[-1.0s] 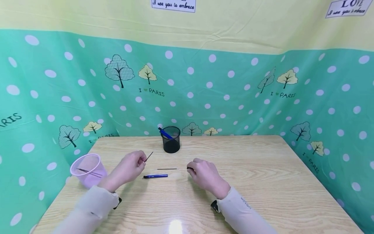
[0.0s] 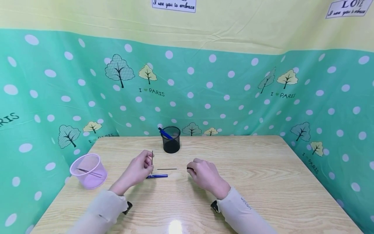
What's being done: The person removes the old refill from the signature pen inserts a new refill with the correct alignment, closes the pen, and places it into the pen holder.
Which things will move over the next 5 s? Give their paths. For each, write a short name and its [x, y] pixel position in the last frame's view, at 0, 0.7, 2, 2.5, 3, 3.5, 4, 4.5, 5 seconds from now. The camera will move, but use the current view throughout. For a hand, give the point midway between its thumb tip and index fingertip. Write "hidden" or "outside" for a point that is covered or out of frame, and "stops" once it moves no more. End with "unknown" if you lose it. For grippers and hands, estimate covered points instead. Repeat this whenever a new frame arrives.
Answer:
thin pen refill: [152, 161] [157, 162] [163, 159] [167, 160] [170, 162] [173, 164] [174, 165] [177, 167] [179, 168]
left hand: [149, 163] [154, 161] [156, 153] [158, 155] [160, 158] [163, 161] [165, 163] [167, 165] [171, 168]

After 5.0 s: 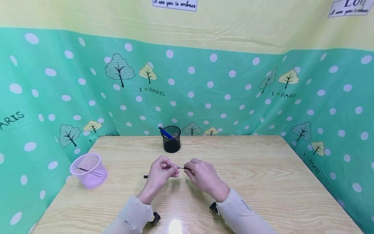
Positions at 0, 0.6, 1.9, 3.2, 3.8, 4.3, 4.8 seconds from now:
left hand: [171, 168] [174, 169] [171, 167] [171, 170] [173, 170] [170, 165] [160, 166]

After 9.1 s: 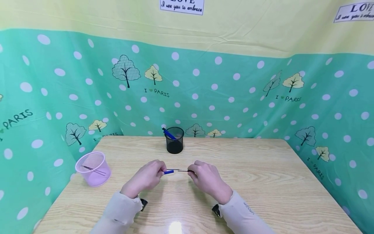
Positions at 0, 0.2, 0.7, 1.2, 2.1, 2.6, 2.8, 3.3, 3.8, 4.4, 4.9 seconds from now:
blue pen barrel: [165, 173] [166, 173] [168, 173] [170, 173] [172, 173] [174, 174] stops
left hand: [161, 175] [161, 175] [164, 175] [166, 175] [169, 176] [171, 176] stops

